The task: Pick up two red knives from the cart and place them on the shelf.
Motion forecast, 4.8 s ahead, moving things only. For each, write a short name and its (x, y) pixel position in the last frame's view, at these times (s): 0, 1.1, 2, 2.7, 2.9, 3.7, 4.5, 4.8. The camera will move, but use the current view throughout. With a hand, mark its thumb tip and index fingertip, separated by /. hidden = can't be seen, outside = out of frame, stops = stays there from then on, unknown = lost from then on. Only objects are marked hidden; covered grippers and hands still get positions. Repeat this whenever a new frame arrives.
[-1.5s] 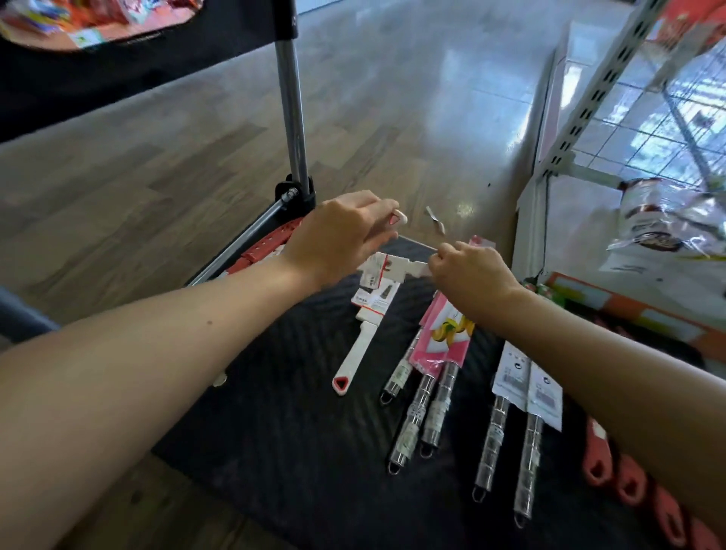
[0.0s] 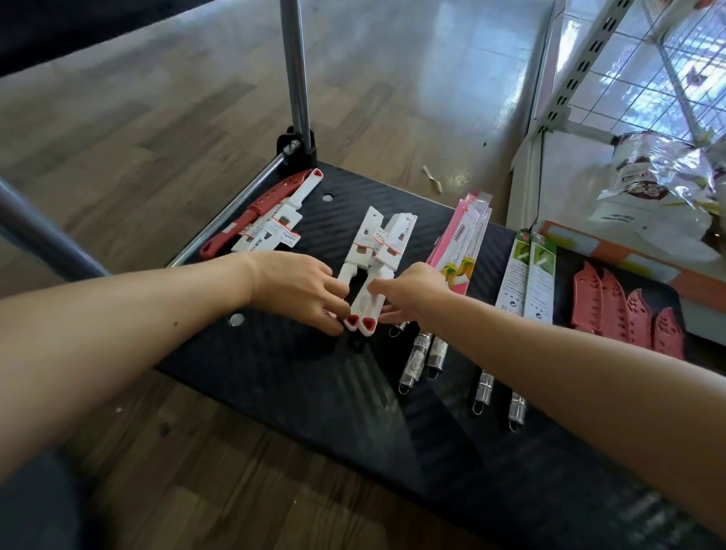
white sheathed knife: (356, 261) (345, 273) stops
white sheathed knife: (287, 212) (287, 212) (284, 226) (334, 221) (344, 224) (369, 231) (382, 280) (374, 284)
white sheathed knife: (254, 236) (254, 236) (231, 228) (243, 238) (259, 232) (315, 207) (348, 256) (345, 265)
left hand: (298, 306)/(327, 320) (273, 208)/(263, 198) (267, 253)/(238, 238) (241, 276)/(226, 275) (259, 267)/(243, 268) (310, 240)/(293, 241) (332, 281)/(321, 288) (347, 272)/(326, 268)
right hand: (368, 291)/(378, 294) (326, 218)/(321, 204) (310, 192)/(295, 185) (375, 199)/(355, 182) (389, 206)/(369, 187) (396, 233)/(398, 226) (372, 292)/(381, 292) (374, 271)/(388, 286)

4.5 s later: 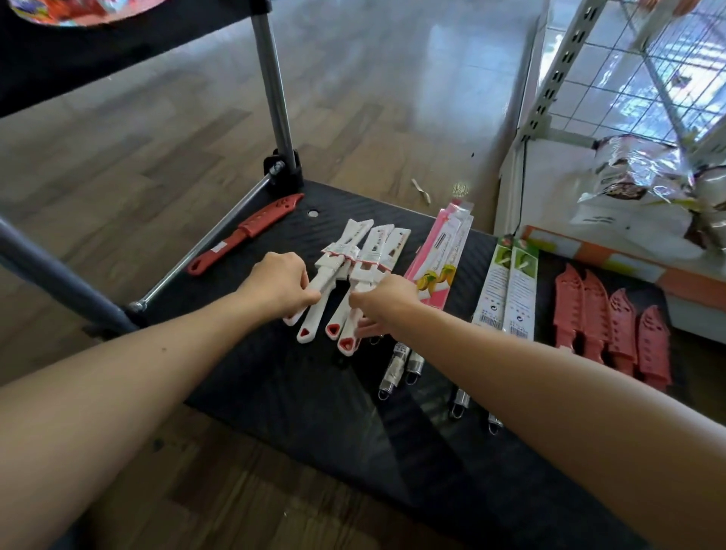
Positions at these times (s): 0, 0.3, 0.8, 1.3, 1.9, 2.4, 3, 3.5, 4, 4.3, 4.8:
red sheathed knife: (244, 231) (244, 231) (249, 229) (247, 230) (248, 232) (260, 240) (354, 220) (515, 266) (574, 304) (572, 311) (565, 310)
left hand: (313, 292)/(303, 299) (328, 283)/(308, 280) (253, 254)/(235, 239) (237, 250)/(225, 243) (239, 261)/(225, 243) (250, 253)/(242, 250) (346, 239)/(342, 229) (506, 284)/(497, 282) (575, 324)/(561, 328) (579, 326)/(556, 319) (575, 285)/(558, 282)
right hand: (352, 302)/(362, 301) (353, 281)/(365, 295) (326, 263)/(331, 253) (313, 240)/(314, 241) (341, 241)/(335, 248) (345, 238)/(343, 247) (394, 246)/(393, 253) (547, 280)/(548, 290) (619, 318)/(617, 328) (634, 324)/(631, 334) (635, 311)/(634, 322)

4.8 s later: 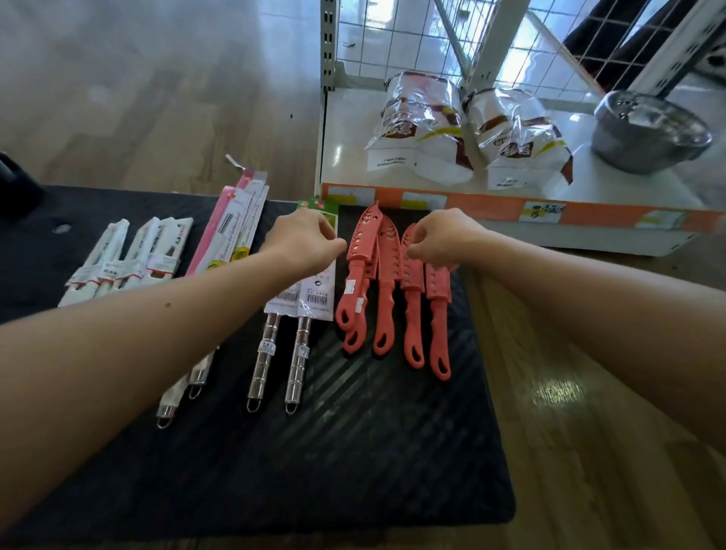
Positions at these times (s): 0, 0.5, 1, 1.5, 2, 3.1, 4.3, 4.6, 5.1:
red sheathed knife: (412, 291) (412, 291) (412, 291) (416, 289) (421, 287) outside hidden hidden hidden
red sheathed knife: (438, 302) (438, 302) (437, 298) (441, 300) (447, 297) outside hidden hidden hidden
left hand: (346, 235)/(338, 235) (387, 240)/(379, 249) (430, 304)/(409, 309) (434, 322)/(408, 304) (434, 315)/(412, 301) outside unknown
right hand: (406, 244)/(413, 253) (423, 257)/(435, 266) (439, 289)/(455, 300) (430, 309)/(454, 321) (438, 315)/(449, 313) outside unknown

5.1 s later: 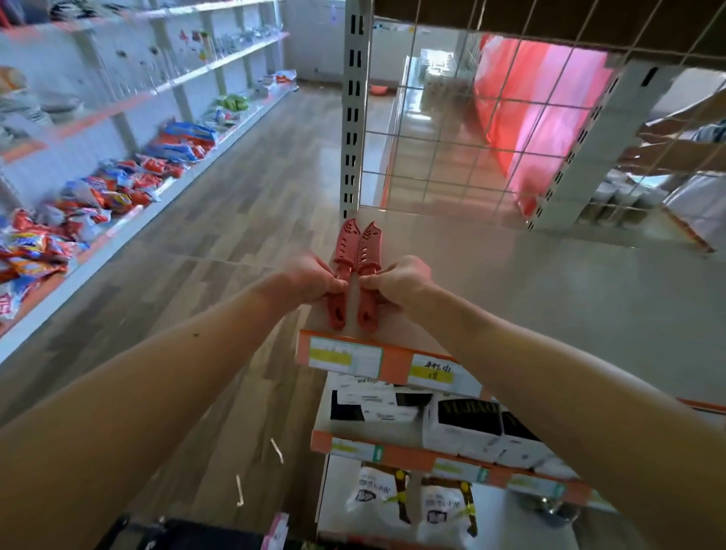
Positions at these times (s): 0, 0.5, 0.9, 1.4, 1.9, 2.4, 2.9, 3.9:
red sheathed knife: (343, 269) (349, 272) (353, 273) (356, 256) stops
left hand: (348, 285)/(343, 287) (352, 289)/(346, 279) (356, 290)/(351, 284) (323, 299)/(315, 295) (292, 512)/(284, 485) outside outside outside
right hand: (348, 282)/(366, 284) (361, 293)/(374, 295) (363, 288)/(377, 292) (362, 296)/(379, 316) (327, 519)/(345, 537) outside outside outside

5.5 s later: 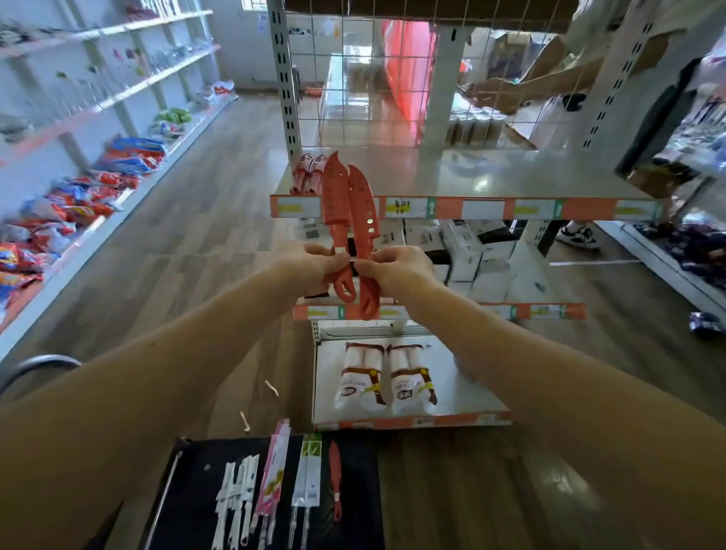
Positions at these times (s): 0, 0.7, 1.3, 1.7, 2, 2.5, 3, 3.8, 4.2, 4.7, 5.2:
red sheathed knife: (338, 227) (329, 164) (339, 172) (338, 172) (335, 172) stops
red sheathed knife: (364, 238) (366, 169) (363, 162) (361, 169) (358, 170) (349, 170) (351, 171) (349, 169) (348, 164) (341, 163) (348, 165)
left hand: (351, 254)/(344, 262) (334, 182)/(325, 184) (344, 177)/(328, 201) (339, 176)/(322, 185) (340, 178)/(320, 187) (340, 178)/(324, 185) (340, 177)/(323, 180) (336, 175)/(328, 164) (315, 183)/(302, 167) (309, 190)/(300, 171) (344, 178)/(343, 185)
right hand: (351, 260)/(358, 268) (360, 177)/(366, 183) (357, 166)/(363, 160) (358, 171)/(368, 156) (350, 177)/(360, 171) (345, 182)/(350, 172) (344, 173)/(352, 167) stops

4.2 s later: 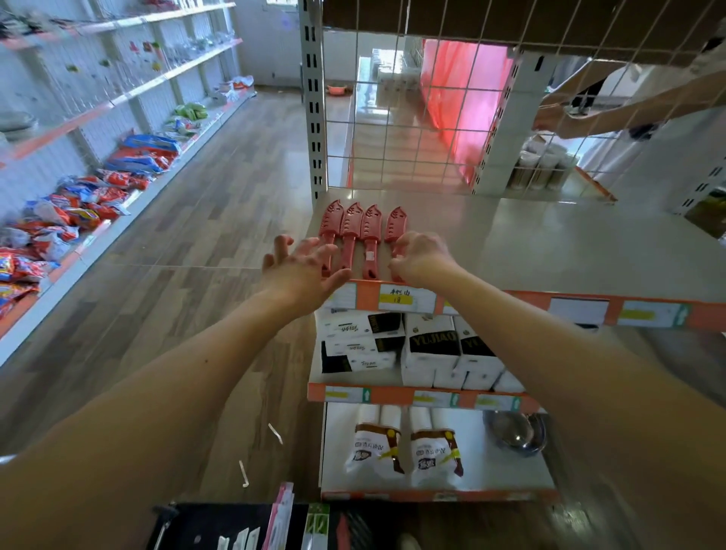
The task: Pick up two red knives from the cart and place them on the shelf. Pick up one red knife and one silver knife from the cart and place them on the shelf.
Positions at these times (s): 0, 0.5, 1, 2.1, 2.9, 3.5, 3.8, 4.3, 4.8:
red sheathed knife: (343, 533) (343, 533) (343, 533) (343, 533) (343, 533) (343, 533) (343, 533) (352, 540) (356, 521)
red sheathed knife: (396, 238) (389, 246) (394, 239) (390, 241) (386, 281) hidden hidden hidden hidden
left hand: (351, 270)/(334, 240) (346, 291)/(332, 254) (391, 263)/(384, 259) (369, 259)/(359, 235) (301, 425)/(292, 391) outside outside outside outside
right hand: (391, 260)/(394, 244) (397, 266)/(404, 261) (389, 253)/(398, 243) (394, 255)/(399, 245) (376, 416)/(384, 402) outside outside outside outside

